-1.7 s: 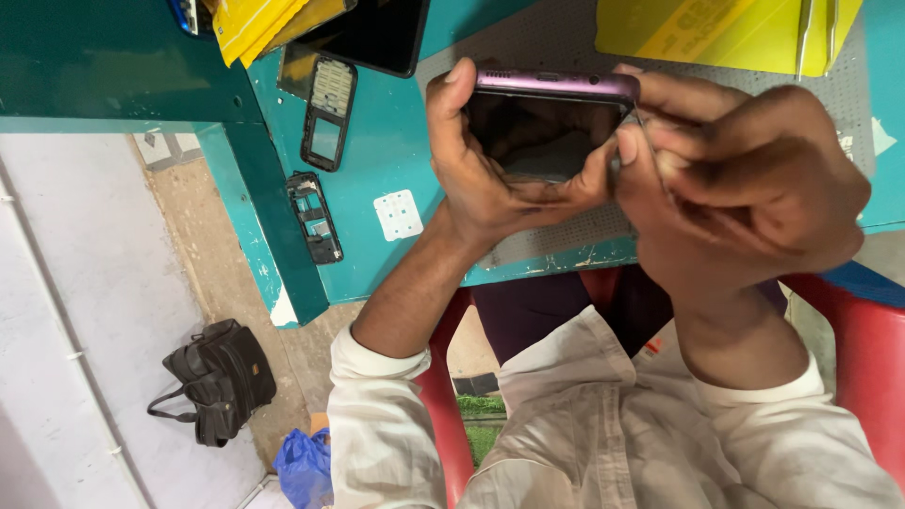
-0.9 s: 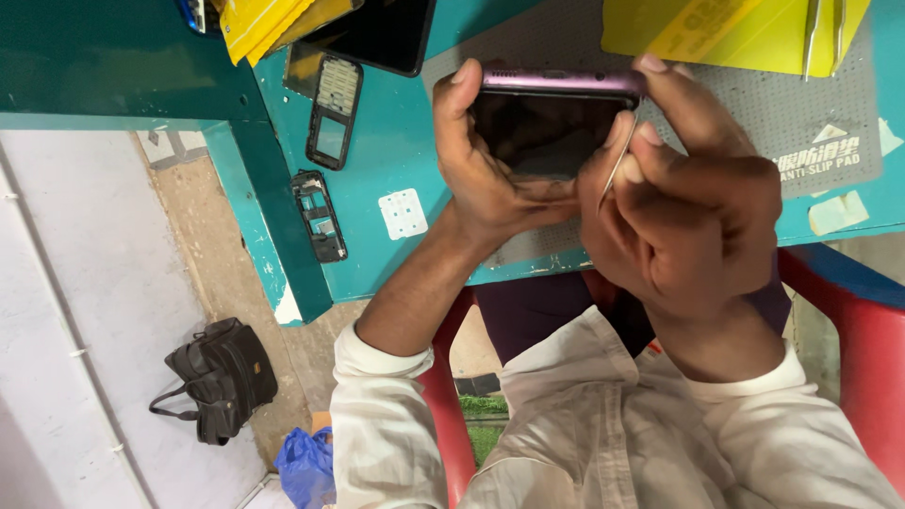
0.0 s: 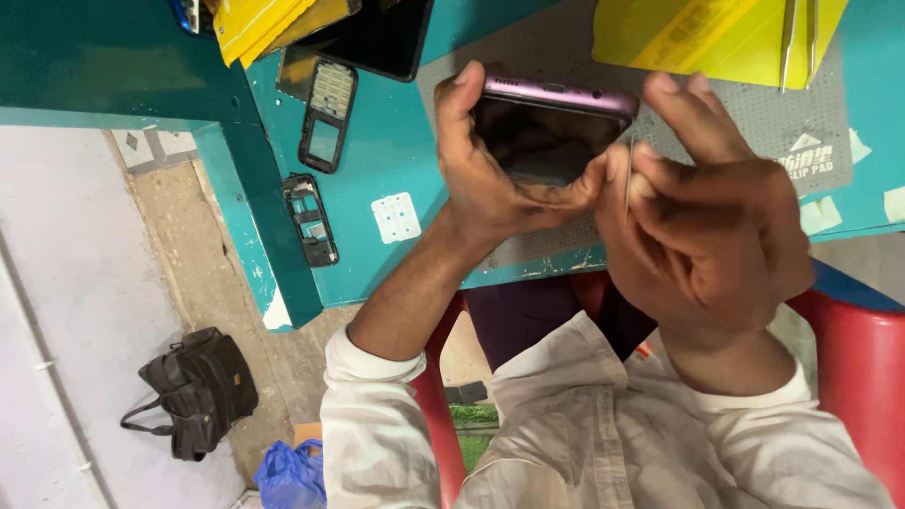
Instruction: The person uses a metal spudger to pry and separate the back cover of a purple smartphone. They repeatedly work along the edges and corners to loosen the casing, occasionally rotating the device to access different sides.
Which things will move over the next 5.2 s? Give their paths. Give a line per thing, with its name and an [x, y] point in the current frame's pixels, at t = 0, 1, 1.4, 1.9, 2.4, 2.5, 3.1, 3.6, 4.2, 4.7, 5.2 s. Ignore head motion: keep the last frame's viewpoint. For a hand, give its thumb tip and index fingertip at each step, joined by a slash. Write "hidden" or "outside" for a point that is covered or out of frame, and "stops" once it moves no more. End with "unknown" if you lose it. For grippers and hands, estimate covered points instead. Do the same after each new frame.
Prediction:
purple smartphone: [552, 127] [565, 144] [570, 149] [582, 166] [589, 167] [588, 163] [589, 164] [588, 159] [583, 156] [584, 162] [565, 157]
thin metal spudger: [628, 181] [670, 213] [669, 216] [746, 220] [722, 230] [709, 228] [655, 224] [682, 206] [648, 209] [699, 211] [677, 218]
left hand: [605, 162]/[479, 64] [609, 181]/[485, 98] [611, 182]/[492, 102] [621, 191]/[518, 125] [614, 182]/[523, 125] [615, 181]/[520, 118] [615, 176]/[521, 117] [614, 176]/[516, 115] [617, 178]/[512, 115] [610, 180]/[514, 115] [607, 184]/[495, 108]
right hand: [601, 149]/[637, 195] [641, 192]/[696, 225] [637, 193]/[692, 226] [680, 205]/[721, 212] [695, 212]/[728, 234] [696, 214]/[723, 235] [660, 196]/[661, 239] [666, 186]/[689, 208] [647, 166]/[665, 227] [664, 172]/[695, 207] [656, 182]/[684, 216]

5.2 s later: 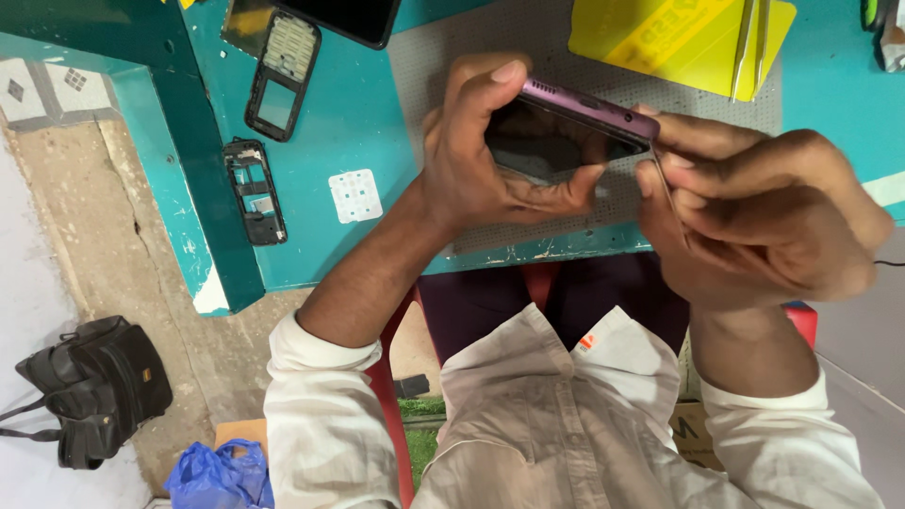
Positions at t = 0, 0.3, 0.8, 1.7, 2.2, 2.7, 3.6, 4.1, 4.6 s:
purple smartphone: [573, 130] [572, 126] [561, 113] [540, 84] [532, 92] [520, 97] [527, 186] [519, 157] [509, 102]
thin metal spudger: [670, 198] [690, 198] [866, 81] [866, 69] stops
left hand: [602, 164]/[515, 67] [598, 164]/[516, 63] [590, 158]/[505, 34] [585, 169]/outside [596, 177]/outside [585, 172]/outside [558, 237]/[485, 102] [563, 204]/[468, 68] [511, 91]/[481, 11]
right hand: [651, 163]/[678, 196] [668, 172]/[706, 194] [889, 93]/[879, 97] [603, 105]/[615, 56] [605, 125]/[592, 69] [578, 133]/[557, 73] [560, 231]/[567, 176] [562, 216]/[540, 168] [524, 181]/[516, 61]

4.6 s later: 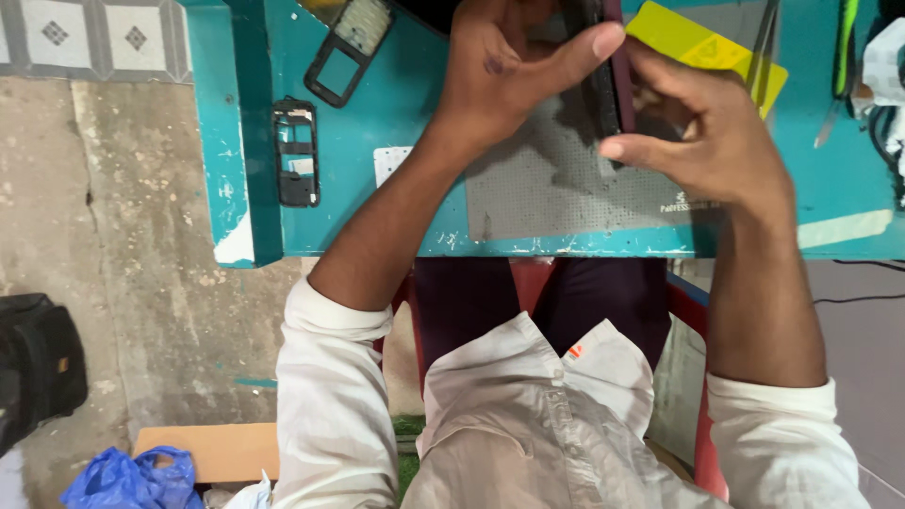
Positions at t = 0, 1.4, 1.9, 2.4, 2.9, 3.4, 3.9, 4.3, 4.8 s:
purple smartphone: [602, 73] [642, 116] [668, 144] [663, 120] [626, 127] [633, 135] [624, 107] [670, 80] [745, 59]
left hand: [614, 60]/outside [621, 178]/[682, 61] [616, 188]/[708, 101] [644, 176]/[599, 8] [623, 101]/[600, 39] [611, 100]/[602, 56] [645, 124]/[601, 24] [592, 61]/outside [624, 116]/[636, 69]
right hand: [598, 147]/[613, 41] [686, 156]/[713, 112] [719, 173]/[736, 140] [717, 185]/[733, 162] [664, 192]/[678, 173] [659, 205]/[672, 183] [638, 233]/[656, 165] [722, 98]/[754, 56] [839, 14]/outside

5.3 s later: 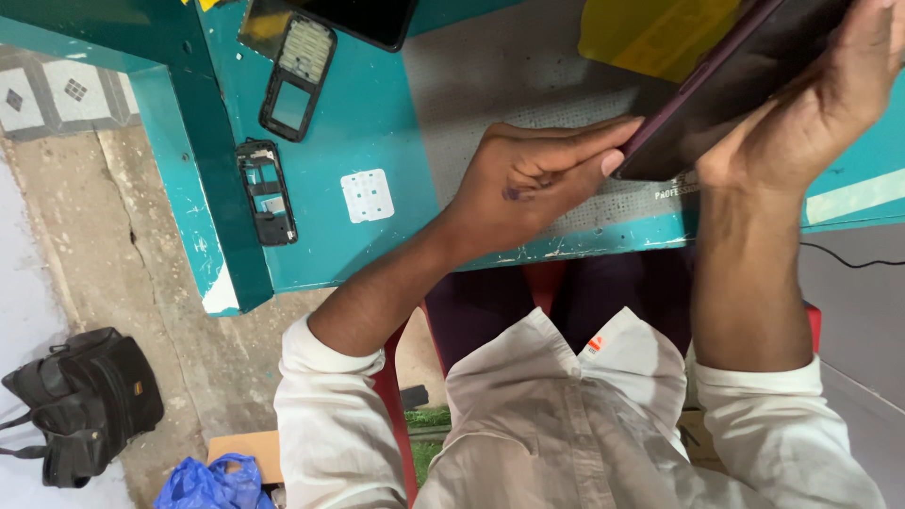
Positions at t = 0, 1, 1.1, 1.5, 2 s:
purple smartphone: [728, 85] [697, 88] [694, 88] [668, 69] [650, 78]
left hand: [613, 169]/[632, 127] [607, 155]/[608, 91] [603, 154]/[603, 94] [588, 135]/[589, 92] [586, 148]/[585, 106]
right hand: outside outside outside [696, 73]/[762, 2] [613, 111]/[735, 3]

